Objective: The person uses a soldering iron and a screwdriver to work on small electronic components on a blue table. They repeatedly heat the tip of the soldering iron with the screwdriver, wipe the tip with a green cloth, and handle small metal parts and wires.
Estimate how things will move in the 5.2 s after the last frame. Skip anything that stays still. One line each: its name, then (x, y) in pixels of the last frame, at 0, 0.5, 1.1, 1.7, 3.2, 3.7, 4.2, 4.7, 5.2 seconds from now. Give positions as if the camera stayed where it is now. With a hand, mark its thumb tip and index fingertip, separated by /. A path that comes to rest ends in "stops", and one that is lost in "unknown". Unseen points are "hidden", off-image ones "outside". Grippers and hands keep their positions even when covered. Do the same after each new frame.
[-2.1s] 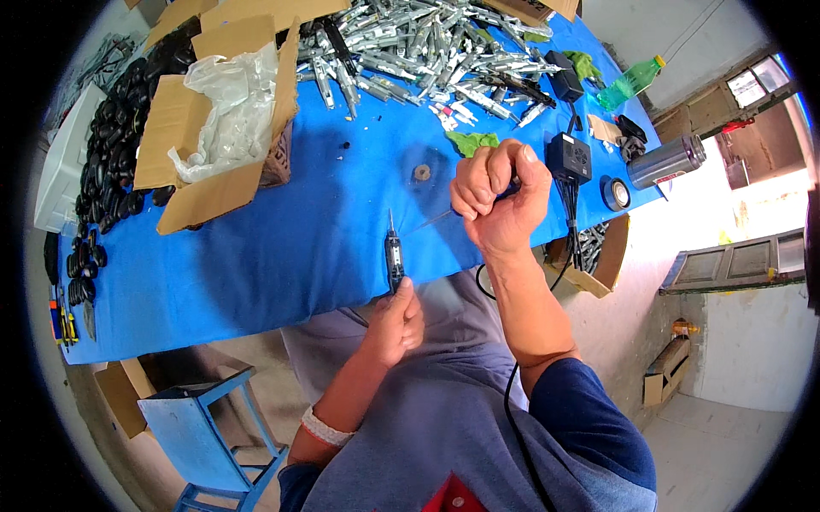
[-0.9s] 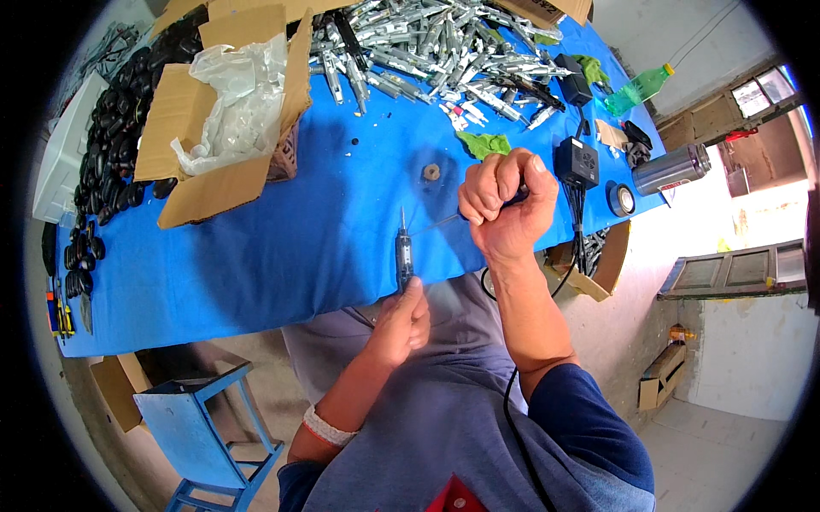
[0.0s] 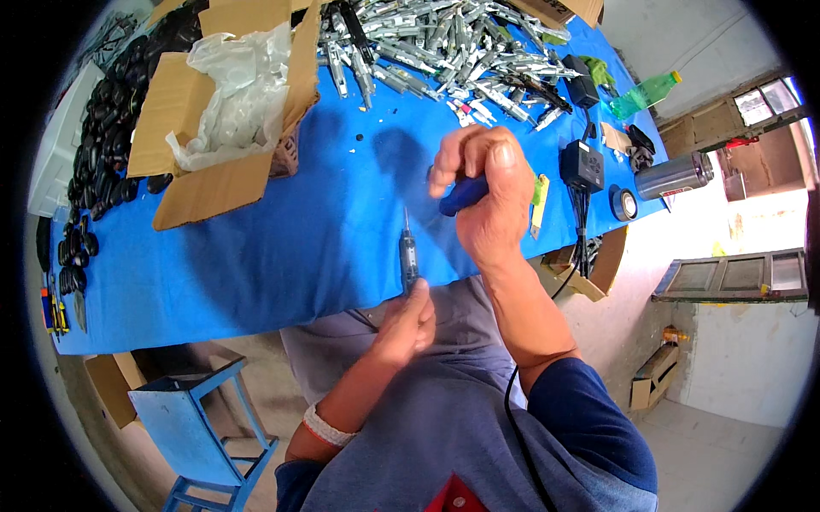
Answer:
blue-handled screwdriver: (459, 200) (457, 191) (467, 198) (470, 203) (468, 206) (443, 197) (451, 192) (446, 197) (473, 213)
right hand: (508, 141)/(471, 167) (502, 127)/(466, 163) (521, 149)/(476, 167) (505, 147)/(469, 188) (528, 143)/(491, 195) (477, 148)/(471, 214) (509, 133)/(471, 164) (496, 147)/(481, 205) (529, 161)/(499, 195)

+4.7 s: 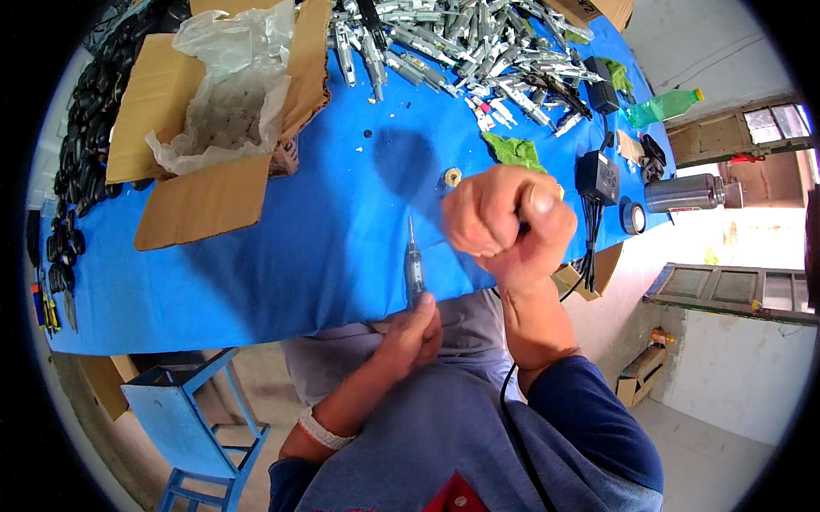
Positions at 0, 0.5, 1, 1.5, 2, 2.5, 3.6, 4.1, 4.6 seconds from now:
blue-handled screwdriver: (479, 230) (504, 245) (513, 242) (504, 242) (505, 241) (504, 243) (484, 235) (486, 237) (494, 231)
right hand: (547, 184)/(513, 236) (574, 198)/(532, 225) (593, 195)/(556, 227) (576, 195)/(544, 228) (579, 191)/(546, 225) (576, 201)/(532, 229) (567, 199)/(516, 251) (568, 191)/(522, 216) (562, 181)/(523, 214)

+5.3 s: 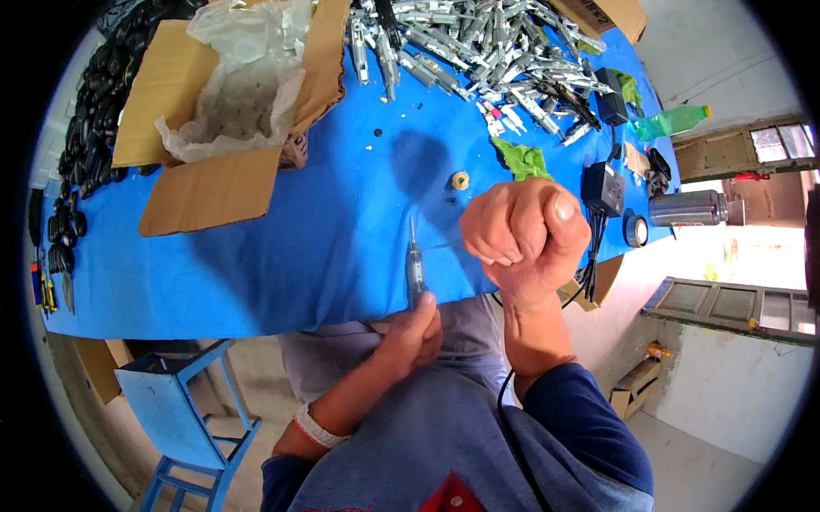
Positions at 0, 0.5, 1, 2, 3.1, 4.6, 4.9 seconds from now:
blue-handled screwdriver: (493, 241) (479, 239) (485, 222) (488, 239) (486, 236) (485, 242) (499, 227)
right hand: (567, 191)/(531, 249) (553, 209)/(506, 209) (564, 175)/(524, 221) (575, 203)/(521, 239) (561, 205)/(526, 197) (549, 194)/(525, 237) (576, 173)/(535, 176)

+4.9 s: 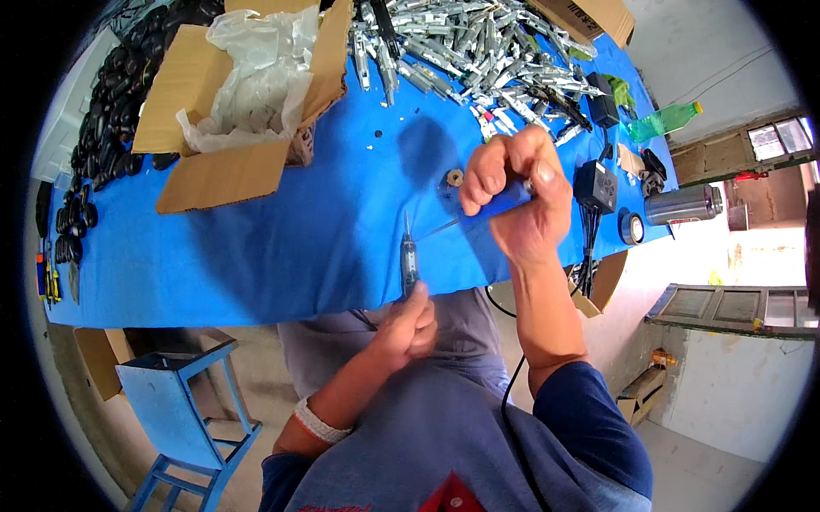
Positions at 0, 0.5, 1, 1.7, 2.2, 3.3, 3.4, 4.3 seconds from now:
blue-handled screwdriver: (484, 210) (474, 219) (470, 215) (462, 209) (468, 216) stops
right hand: (551, 157)/(515, 163) (561, 172)/(506, 205) (536, 170)/(501, 179) (496, 181)/(497, 159) (493, 200)/(505, 169) (505, 203)/(517, 167) (509, 200)/(522, 164) (509, 197)/(519, 169)

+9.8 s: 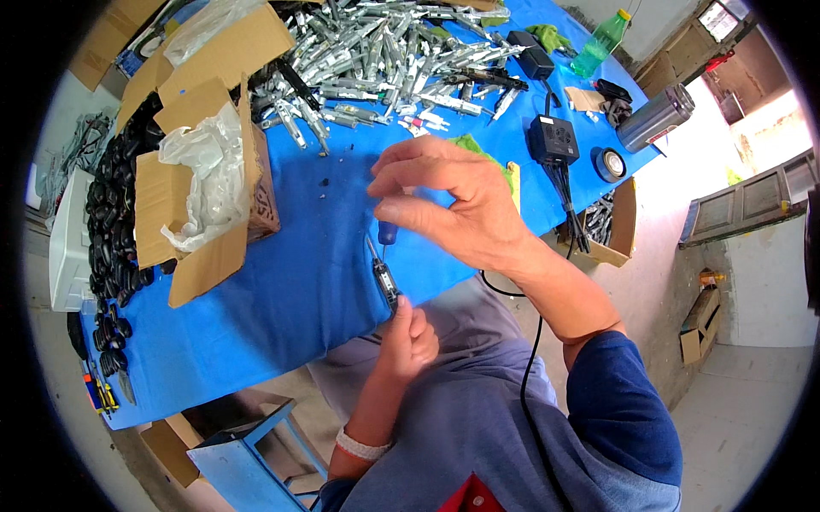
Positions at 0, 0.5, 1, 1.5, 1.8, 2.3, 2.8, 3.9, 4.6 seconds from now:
blue-handled screwdriver: (388, 225) (382, 220) (372, 226) (368, 237) (369, 229) (371, 230) (377, 230) (386, 222) (393, 214)
right hand: (389, 212)/(382, 190) (383, 202)/(376, 183) (373, 206)/(357, 188) (366, 222)/(352, 202) (369, 212)/(353, 198) (372, 216)/(349, 196) (374, 209)/(358, 191) (392, 195)/(377, 179) (402, 182)/(392, 168)

